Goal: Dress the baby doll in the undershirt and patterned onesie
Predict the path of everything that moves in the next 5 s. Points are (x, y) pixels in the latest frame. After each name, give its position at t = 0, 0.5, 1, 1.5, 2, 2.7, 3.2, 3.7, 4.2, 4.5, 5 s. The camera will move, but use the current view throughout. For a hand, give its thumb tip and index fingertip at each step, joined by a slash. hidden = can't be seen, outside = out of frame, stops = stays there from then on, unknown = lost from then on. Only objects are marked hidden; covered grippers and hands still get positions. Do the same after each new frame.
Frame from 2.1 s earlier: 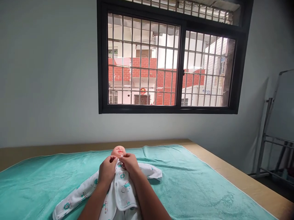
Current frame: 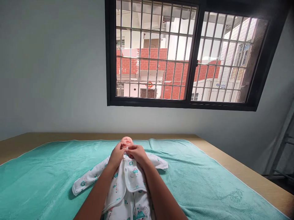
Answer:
left hand: (126, 148)/(126, 146) (125, 147)/(127, 146) (126, 147)/(129, 146) (125, 147)/(127, 141) (123, 147)/(125, 145) (126, 148)/(127, 145) (127, 149)/(129, 145) (126, 149)/(127, 153) (128, 148)/(126, 150) stops
right hand: (125, 151)/(126, 152) (128, 151)/(127, 150) (127, 152)/(126, 151) (128, 149)/(129, 150) (130, 152)/(127, 151) (126, 150)/(127, 149) (127, 148)/(129, 152) (131, 147)/(132, 147) (132, 144)/(134, 146) (132, 145)/(134, 146) (128, 148)/(127, 148)

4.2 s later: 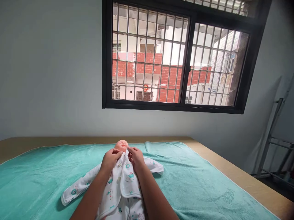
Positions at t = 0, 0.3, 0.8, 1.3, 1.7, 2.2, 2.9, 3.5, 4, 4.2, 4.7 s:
right hand: (128, 147)/(130, 150) (127, 149)/(129, 150) (123, 152)/(123, 152) (123, 153)/(122, 154) (121, 154)/(121, 156) (121, 156)/(119, 158) (122, 153)/(122, 155) (122, 155)/(121, 155) (121, 155)/(120, 155) (121, 155)/(120, 155) (122, 155)/(121, 157)

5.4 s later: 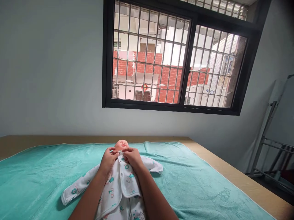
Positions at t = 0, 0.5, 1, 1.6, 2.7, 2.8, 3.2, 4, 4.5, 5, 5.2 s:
left hand: (121, 151)/(116, 149) (122, 151)/(117, 149) (121, 151)/(117, 149) (116, 158)/(118, 158) (121, 169)/(122, 166) (120, 168)/(120, 168) (120, 168)/(118, 168) (124, 160)/(120, 165) (123, 162)/(119, 160) (123, 162)/(121, 157) (122, 164)/(122, 156)
right hand: (125, 157)/(121, 152) (125, 155)/(119, 153) (126, 154)/(120, 152) (115, 160)/(123, 164) (124, 161)/(125, 163) (124, 160)/(126, 162) (124, 161)/(126, 164) (123, 160)/(123, 164) (123, 163)/(123, 163) (121, 165)/(121, 163) (121, 165)/(121, 161)

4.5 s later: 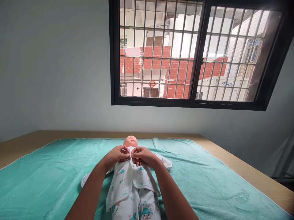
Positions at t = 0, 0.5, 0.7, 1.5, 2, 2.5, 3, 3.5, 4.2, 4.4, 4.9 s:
left hand: (132, 156)/(129, 155) (132, 156)/(131, 151) (131, 158)/(131, 151) (131, 156)/(131, 149) (128, 159)/(128, 158) (126, 171)/(128, 173) (130, 171)/(130, 175) (132, 174)/(131, 177) (131, 174)/(131, 178) (132, 171)/(131, 175) (132, 169)/(130, 171)
right hand: (132, 157)/(132, 157) (130, 159)/(130, 157) (130, 159)/(130, 156) (131, 154)/(131, 154) (131, 155)/(131, 157) (129, 178)/(131, 172) (133, 177)/(132, 178) (137, 177)/(138, 178) (132, 173)/(136, 174) (134, 173)/(136, 172) (131, 173)/(133, 172)

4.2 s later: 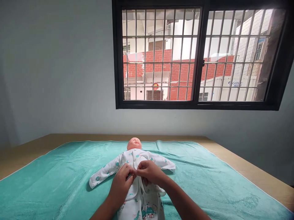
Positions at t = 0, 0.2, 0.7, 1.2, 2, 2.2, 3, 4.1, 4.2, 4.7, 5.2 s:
left hand: (134, 174)/(135, 178) (134, 171)/(134, 175) (135, 169)/(134, 171) (136, 170)/(135, 173) (136, 171)/(134, 169) (136, 171)/(134, 169) (134, 172)/(134, 170) (134, 174)/(133, 171) (134, 174)/(133, 171) (134, 173)/(133, 170) (132, 176)/(136, 172)
right hand: (135, 173)/(139, 174) (137, 173)/(139, 172) (134, 173)/(136, 172) (135, 173)/(137, 171) (134, 176)/(137, 173) (134, 175)/(137, 173) (137, 175)/(135, 173) (135, 177)/(134, 174) (134, 176)/(134, 174) (137, 173)/(136, 169) (142, 191)/(133, 184)

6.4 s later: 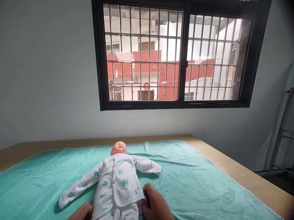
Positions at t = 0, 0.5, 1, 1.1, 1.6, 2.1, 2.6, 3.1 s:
right hand: (146, 204)/(145, 199) (147, 209)/(147, 203) (151, 181)/(151, 181) (156, 174)/(158, 168) (158, 164)/(159, 168) (163, 161)/(163, 163) (167, 160)/(167, 161) (136, 201)/(138, 202)

